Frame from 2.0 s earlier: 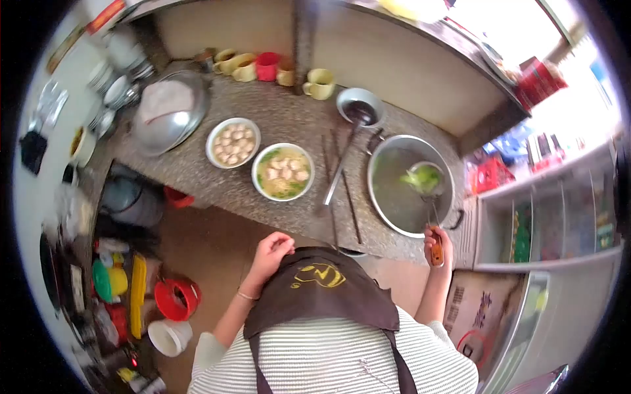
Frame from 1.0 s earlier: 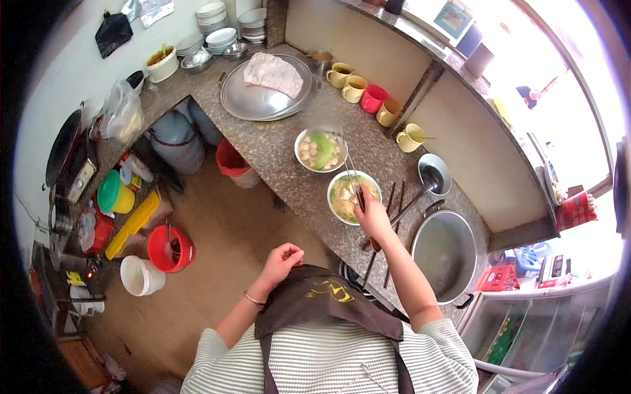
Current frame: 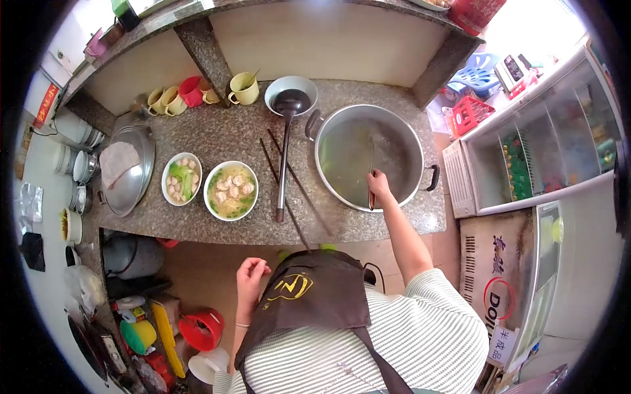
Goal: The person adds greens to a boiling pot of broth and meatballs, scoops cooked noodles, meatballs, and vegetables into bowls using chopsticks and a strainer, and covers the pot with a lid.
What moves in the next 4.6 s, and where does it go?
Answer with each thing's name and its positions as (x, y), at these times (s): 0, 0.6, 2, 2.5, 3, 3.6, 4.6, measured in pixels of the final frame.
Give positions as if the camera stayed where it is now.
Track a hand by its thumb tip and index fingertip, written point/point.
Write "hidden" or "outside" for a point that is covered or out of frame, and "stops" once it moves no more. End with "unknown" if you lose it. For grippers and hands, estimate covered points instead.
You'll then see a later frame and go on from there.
wire strainer with wooden handle: (373, 165) (369, 194) (387, 183) (309, 185) (254, 203) (310, 156) (375, 198)
bunch of cooked lettuce: hidden (334, 165) (366, 145) (274, 145) (227, 195) stops
left hand: (262, 262)/(264, 263) (289, 260)/(290, 261) (273, 258)/(275, 259) (263, 262)/(265, 263) (251, 272)/(254, 273) (257, 270)/(258, 270) (276, 259)/(277, 260)
right hand: (370, 175)/(372, 174) (387, 212)/(387, 218) (409, 213)/(395, 207) (356, 228)/(348, 226) (297, 243)/(292, 221) (336, 221)/(339, 198) (405, 215)/(399, 218)

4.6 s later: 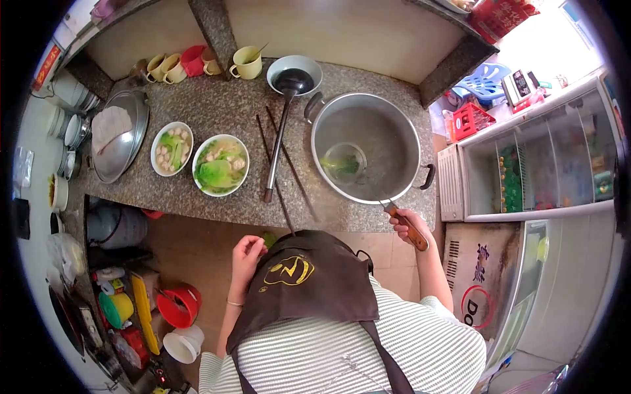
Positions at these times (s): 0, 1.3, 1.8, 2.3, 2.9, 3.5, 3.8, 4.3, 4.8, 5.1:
wire strainer with wooden handle: (369, 188) (391, 182) (383, 180) (373, 203) (328, 193) (274, 190) (256, 180) (226, 178) (226, 177) (280, 168)
small dark green leaf clump: (344, 164) (372, 154) (361, 146) (348, 158) (308, 154) (265, 150) (253, 142) (231, 148) (214, 153) (214, 153)
left hand: (261, 241)/(262, 242) (281, 229)/(280, 228) (275, 201)/(273, 199) (321, 164)/(322, 157) (271, 147)/(267, 148) (160, 156)/(158, 156) (158, 181)/(153, 178) (188, 237)/(188, 237) (193, 237)/(197, 243) (213, 239)/(214, 240)
right hand: (398, 210)/(391, 212) (409, 217)/(404, 217) (408, 217)/(398, 216) (402, 245)/(395, 252) (375, 241)/(365, 241) (320, 238)/(315, 240) (299, 234)/(297, 237) (258, 234)/(256, 204) (263, 238)/(260, 207) (311, 224)/(308, 212)

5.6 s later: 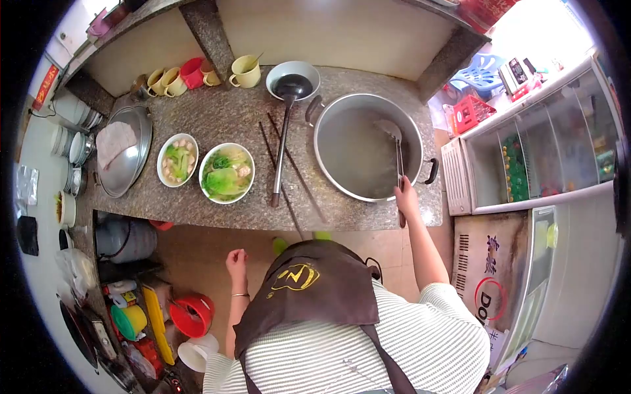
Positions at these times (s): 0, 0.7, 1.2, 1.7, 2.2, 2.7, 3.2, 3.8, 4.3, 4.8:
wire strainer with wooden handle: (398, 158) (370, 183) (400, 168) (389, 157) (399, 182) (384, 171) (401, 158) (363, 180) (396, 171) (350, 161)
left hand: (242, 250)/(242, 251) (258, 274)/(257, 273) (266, 260)/(265, 260) (266, 274)/(266, 275) (269, 284)/(270, 284) (265, 282)/(266, 282) (269, 282)/(270, 282) (277, 292)/(278, 293) (242, 270)/(243, 269) (127, 214)/(124, 212)
right hand: (396, 187)/(403, 176) (374, 184)/(376, 190) (425, 191)/(418, 192) (395, 166)/(393, 160) (402, 192)/(402, 195) (418, 184)/(412, 189) (403, 177)/(405, 167) (372, 186)/(371, 190) (415, 191)/(408, 192) (340, 160)/(339, 164)

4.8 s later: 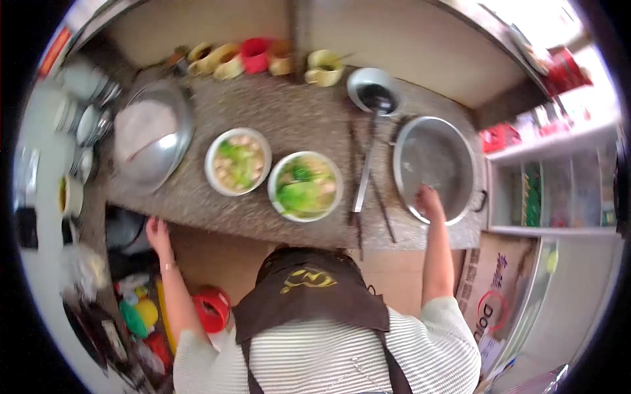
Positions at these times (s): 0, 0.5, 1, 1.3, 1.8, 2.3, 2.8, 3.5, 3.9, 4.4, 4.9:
wire strainer with wooden handle: (422, 185) (424, 203) (445, 181) (380, 138) stops
round steel pot lid: (153, 136) (153, 136) (153, 136) (147, 135) (347, 131) (447, 178) (443, 168) stops
white cloth with red stripes: (144, 126) (144, 126) (144, 125) (139, 119) (362, 126) (460, 181) (457, 177) (457, 177) (457, 177) hidden hidden
left hand: (161, 219)/(156, 216) (136, 134)/(125, 124) (132, 130)/(124, 127) (123, 124)/(115, 119) (357, 112)/(370, 87) (469, 179)/(474, 169) (466, 179)/(479, 164) (258, 303)/(255, 301) (192, 300)/(193, 300) (173, 281)/(175, 282) (75, 188)/(74, 186)
right hand: (421, 186)/(419, 190) (442, 229)/(434, 227) (440, 217)/(440, 209) (381, 172)/(397, 157) (433, 249)/(433, 245) (399, 237)/(400, 236) (387, 230)/(390, 229) (361, 274)/(361, 273) (292, 270)/(294, 270) (173, 249)/(178, 245) (112, 222)/(117, 218)

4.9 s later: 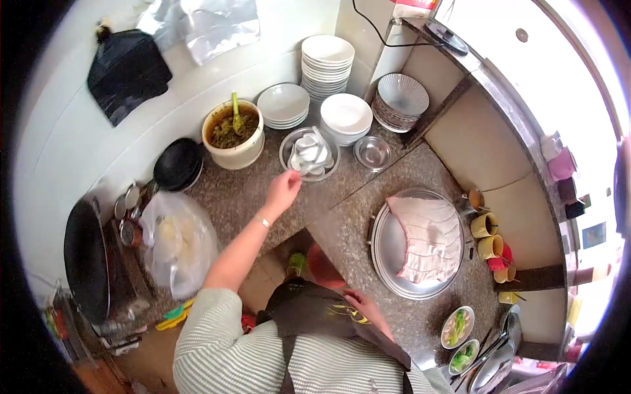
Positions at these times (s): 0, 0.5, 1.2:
left hand: (301, 184)/(300, 178) (330, 151)/(331, 151) (253, 164)/(248, 157)
right hand: (347, 299)/(345, 292) (338, 279)/(340, 275) (316, 173)/(316, 171)

